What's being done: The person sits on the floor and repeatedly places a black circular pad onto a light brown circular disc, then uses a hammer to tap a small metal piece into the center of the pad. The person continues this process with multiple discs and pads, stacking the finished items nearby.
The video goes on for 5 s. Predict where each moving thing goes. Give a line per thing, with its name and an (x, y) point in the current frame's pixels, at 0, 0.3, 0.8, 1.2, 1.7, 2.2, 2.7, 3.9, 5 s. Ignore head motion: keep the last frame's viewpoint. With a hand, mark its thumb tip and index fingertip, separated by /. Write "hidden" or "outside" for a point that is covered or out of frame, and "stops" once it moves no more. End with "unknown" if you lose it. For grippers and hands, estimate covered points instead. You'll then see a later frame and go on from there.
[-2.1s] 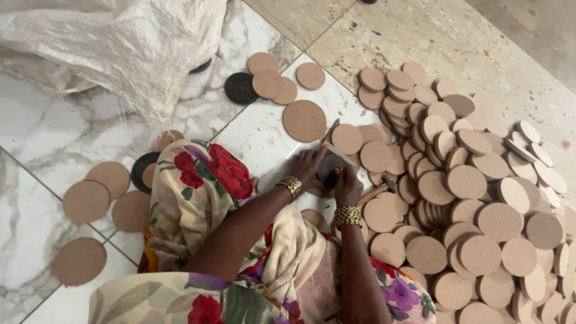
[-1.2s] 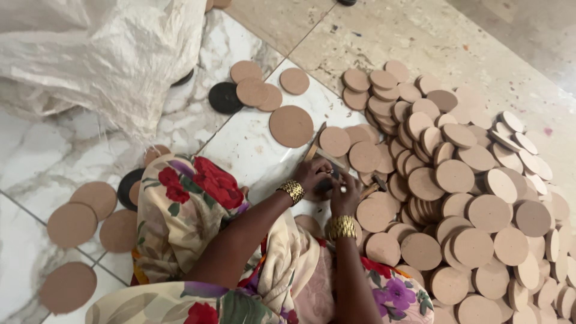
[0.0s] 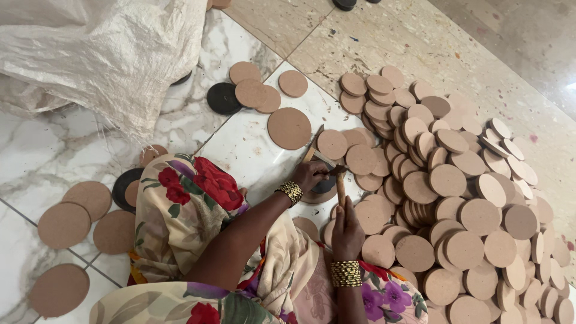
wooden-handled hammer: (340, 184) (368, 180) (355, 184) (342, 184) (346, 182) (365, 193) stops
black round pad with metal pin: (323, 182) (324, 181) (323, 180) (323, 181) (324, 181) (316, 177) (333, 172) (319, 192) (314, 195)
light brown disc: hidden hidden hidden hidden hidden hidden (328, 172) (393, 180) (394, 202)
left hand: (328, 177)/(327, 172) (329, 178)/(328, 172) (329, 177)/(328, 171) (328, 177)/(327, 172) (328, 177)/(327, 173) (309, 149)/(311, 142) (325, 167)/(331, 163) (303, 145)/(304, 159) (262, 111)/(238, 76)
right hand: (341, 207)/(351, 196) (358, 209)/(372, 196) (345, 208)/(352, 191) (339, 207)/(348, 192) (342, 204)/(352, 190) (311, 191)/(334, 171) (329, 186)/(338, 174) (395, 192)/(395, 190) (303, 210)/(320, 182)

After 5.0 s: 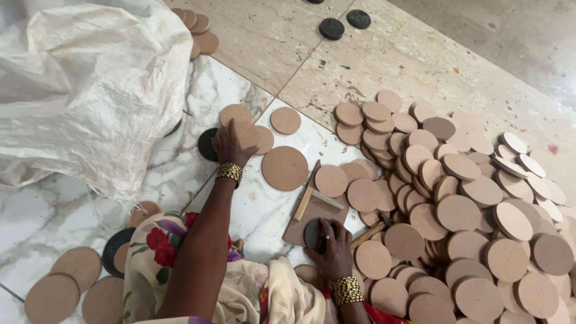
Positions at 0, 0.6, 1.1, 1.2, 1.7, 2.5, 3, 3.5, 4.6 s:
black round pad with metal pin: (318, 234) (361, 228) (347, 222) (338, 221) (318, 220) (321, 217) stops
light brown disc: (241, 136) (323, 209) (321, 211) (317, 216) hidden hidden hidden hidden hidden
left hand: (259, 147)/(232, 116) (324, 228)/(324, 184) (306, 200)/(305, 185) (308, 207)/(307, 194) (298, 203)/(304, 195) (299, 203)/(304, 195) (299, 203)/(303, 196) (295, 212)/(289, 209) (304, 212)/(307, 203)
right hand: (307, 250)/(323, 219) (343, 231)/(368, 222) (329, 230)/(354, 215) (322, 230)/(345, 213) (309, 236)/(329, 210) stops

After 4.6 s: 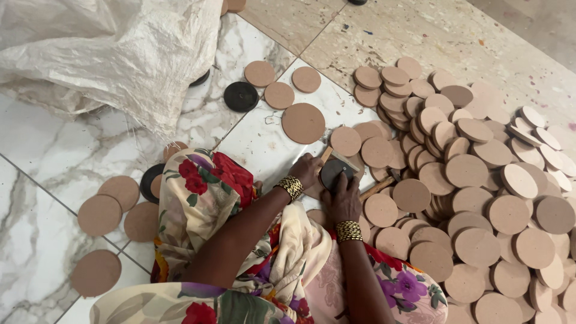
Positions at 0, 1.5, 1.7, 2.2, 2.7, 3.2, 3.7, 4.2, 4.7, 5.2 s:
wooden-handled hammer: (378, 186) (369, 186) (360, 188) (372, 174) (377, 173) (379, 174) (386, 177) (378, 184) stops
black round pad with metal pin: (335, 174) (340, 178) (340, 179) (341, 178) (341, 179) (340, 180) (339, 178) (334, 173) (356, 173) (343, 180)
left hand: (318, 173)/(322, 165) (348, 173)/(345, 170) (347, 173)/(344, 172) (350, 174)/(348, 171) (349, 174)/(347, 172) (348, 174)/(345, 172) (339, 164)/(341, 151) (323, 149)/(322, 147) (328, 154)/(337, 163) (318, 150)/(335, 163)
right hand: (325, 192)/(344, 172) (367, 208)/(374, 197) (359, 211)/(369, 196) (369, 201)/(382, 186) (367, 202)/(381, 186) (367, 206)/(381, 189) (380, 190)/(393, 177) (326, 184)/(342, 171) (358, 181)/(358, 181) (352, 182)/(355, 173)

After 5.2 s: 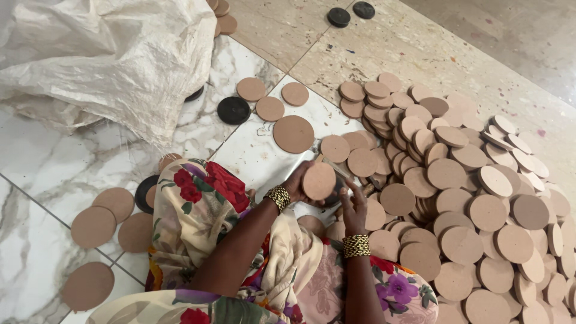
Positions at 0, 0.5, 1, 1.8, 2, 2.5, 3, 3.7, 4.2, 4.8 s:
black round pad with metal pin: (334, 189) (325, 189) (323, 189) (321, 196) (320, 196) (328, 186) (358, 189) (331, 188) (324, 186) (326, 184)
light brown disc: (319, 181) (355, 187) (371, 214) stops
light brown disc: (270, 109) (270, 109) (270, 109) (270, 112) (270, 112) (285, 119) (325, 185) hidden hidden hidden
left hand: (309, 160)/(326, 172) (309, 159)/(317, 182) (307, 160)/(311, 169) (280, 126)/(264, 100) (279, 127)/(264, 100) (294, 130)/(273, 101) (325, 202)/(331, 168) (310, 182)/(308, 171) stops
right hand: (343, 190)/(345, 181) (370, 193)/(365, 197) (317, 202)/(335, 184) (308, 209)/(322, 191) (309, 209)/(322, 190) (315, 195)/(330, 184) (347, 194)/(360, 189) (318, 200)/(335, 187) (315, 202)/(336, 185) (328, 193)/(345, 180)

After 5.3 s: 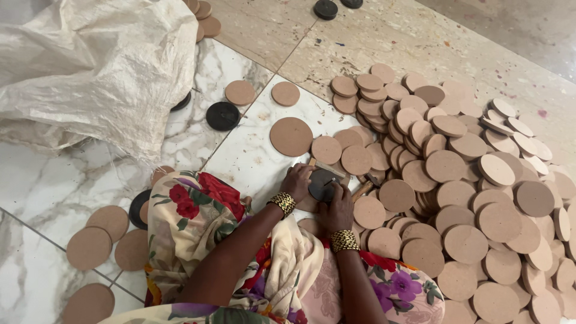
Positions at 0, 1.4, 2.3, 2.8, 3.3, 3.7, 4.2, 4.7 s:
wooden-handled hammer: (362, 190) (364, 186) (347, 190) (353, 185) (352, 187) (370, 189) (365, 198) (365, 198)
left hand: (309, 181)/(313, 169) (331, 183)/(329, 180) (333, 185)/(329, 181) (333, 185)/(330, 181) (333, 186)/(329, 181) (327, 186)/(330, 175) (315, 168)/(312, 164) (322, 174)/(326, 177)
right hand: (322, 204)/(334, 182) (356, 198)/(353, 197) (349, 212)/(357, 196) (353, 209)/(361, 194) (351, 213)/(360, 196) (366, 204)/(374, 193) (309, 197)/(329, 176) (326, 190)/(330, 178)

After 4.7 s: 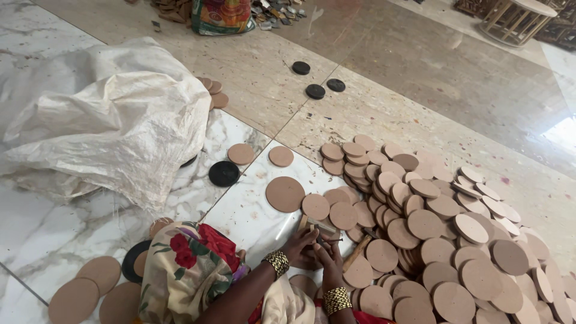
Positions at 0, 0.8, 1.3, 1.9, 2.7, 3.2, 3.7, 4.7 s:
black round pad with metal pin: (323, 241) (314, 249) (313, 249) (312, 248) (315, 244) stops
light brown disc: (316, 240) (299, 226) (348, 238) (373, 243) stops
large brown disc: (285, 193) (285, 193) (285, 193) (285, 193) (286, 193) (198, 213) stops
light brown disc: (240, 154) (240, 154) (240, 154) (240, 154) (240, 154) (240, 154) (242, 156) (255, 168)
left hand: (315, 231)/(319, 234) (282, 207)/(304, 214) (289, 211)/(301, 227) (300, 219)/(302, 230) (295, 223)/(296, 228) (317, 249)/(316, 251) (300, 224)/(302, 224) (277, 208)/(267, 210)
right hand: (319, 247)/(323, 235) (332, 245)/(334, 237) (364, 247)/(362, 244) (305, 264)/(322, 242) (308, 211)/(310, 199) (260, 197)/(255, 191) (239, 174)/(244, 159) (251, 181)/(248, 170)

